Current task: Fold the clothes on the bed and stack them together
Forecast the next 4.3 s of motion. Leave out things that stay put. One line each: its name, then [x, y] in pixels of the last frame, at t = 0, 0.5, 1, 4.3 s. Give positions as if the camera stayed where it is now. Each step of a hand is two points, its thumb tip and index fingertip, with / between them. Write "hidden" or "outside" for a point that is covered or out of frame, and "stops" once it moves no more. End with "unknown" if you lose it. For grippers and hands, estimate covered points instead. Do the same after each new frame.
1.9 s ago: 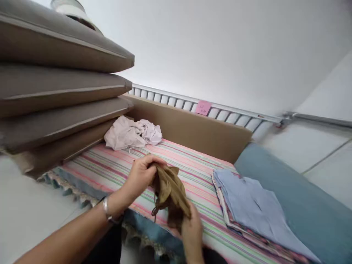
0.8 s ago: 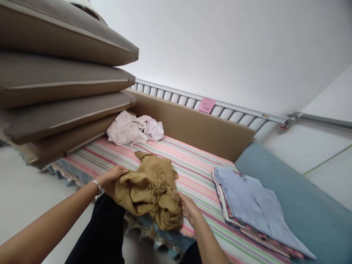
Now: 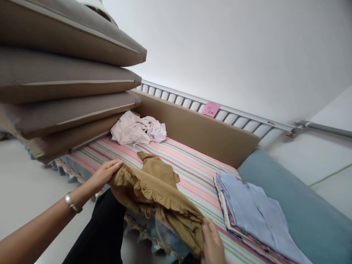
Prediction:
olive-brown blouse: [158, 199] [119, 224] [180, 198] [158, 180]
right hand: [201, 218]/[197, 215] [231, 232]/[222, 213] [283, 163]/[270, 154] [209, 214]/[210, 209]

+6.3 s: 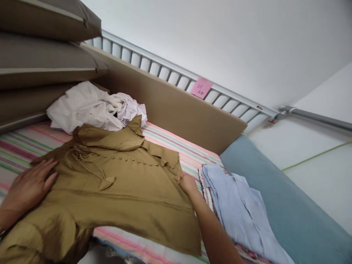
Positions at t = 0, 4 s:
olive-brown blouse: [121, 187] [128, 194]
left hand: [58, 176]/[61, 163] [45, 238]/[50, 230]

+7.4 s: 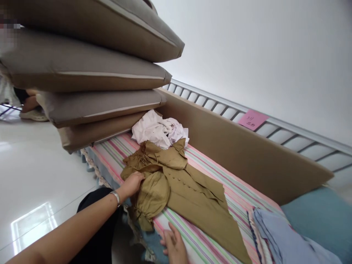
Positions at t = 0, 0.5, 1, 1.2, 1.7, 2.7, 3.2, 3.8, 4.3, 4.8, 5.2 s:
olive-brown blouse: [181, 191] [173, 184] [172, 180] [173, 184] [173, 182] [169, 182] [177, 187] [175, 185] [174, 184] [173, 187] [167, 179]
left hand: [141, 180]/[146, 182] [140, 180]/[145, 179] [133, 179]/[141, 178] [131, 175]/[137, 175] [128, 172]/[127, 171] [123, 169]/[121, 172] [126, 171]/[124, 170] [136, 181]/[140, 181] [152, 183]/[148, 187] [161, 201]/[167, 188] [165, 171]/[168, 170]
right hand: [166, 229]/[169, 224] [177, 191]/[179, 196] [207, 211]/[201, 210] [203, 226]/[201, 228] [215, 209]/[218, 212] unknown

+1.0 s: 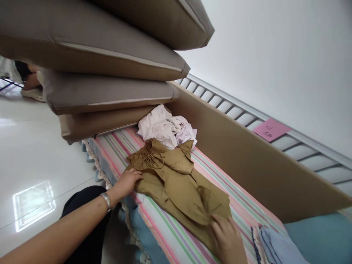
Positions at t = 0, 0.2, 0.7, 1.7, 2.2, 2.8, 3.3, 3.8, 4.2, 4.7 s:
olive-brown blouse: [179, 187] [179, 191] [179, 188] [173, 186] [183, 195] [182, 193] [180, 191] [177, 192] [172, 183] [161, 175]
left hand: [136, 179]/[144, 179] [135, 175]/[141, 175] [131, 171]/[129, 170] [125, 167]/[122, 169] [129, 171]/[127, 169] [140, 184]/[144, 185] [158, 190]/[153, 192] [165, 208]/[172, 193] [172, 176]/[175, 175] [173, 180]/[176, 176]
right hand: [217, 230]/[210, 226] [208, 241]/[205, 242] [222, 224]/[224, 226] unknown

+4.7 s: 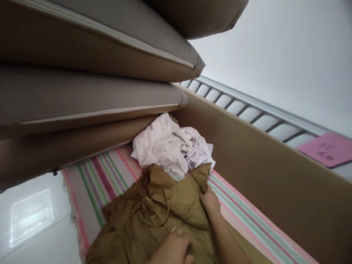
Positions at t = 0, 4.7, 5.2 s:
olive-brown blouse: [165, 227] outside [180, 255]
left hand: [189, 263]/[193, 246] [213, 241]/outside [172, 199]/[168, 185]

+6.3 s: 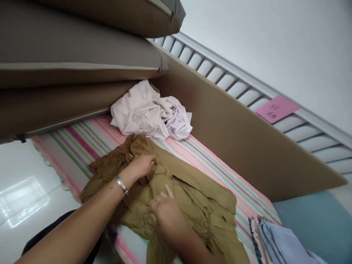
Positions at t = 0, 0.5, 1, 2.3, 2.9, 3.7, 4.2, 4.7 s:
olive-brown blouse: [168, 198] [167, 202] [165, 204] [162, 200] [154, 203] [157, 200] [156, 195] [147, 191]
left hand: [153, 161]/[157, 159] [153, 156]/[151, 157] [143, 158]/[149, 158] [150, 151]/[152, 145] [173, 179]/[175, 169] [178, 197]/[181, 184] [180, 200]/[182, 184] [176, 198]/[179, 182]
right hand: [154, 212]/[151, 210] [273, 219]/[268, 217] [256, 262]/outside [242, 200]/[240, 201] [235, 207]/[236, 210] [227, 204]/[223, 203] [215, 188]/[215, 186] unknown

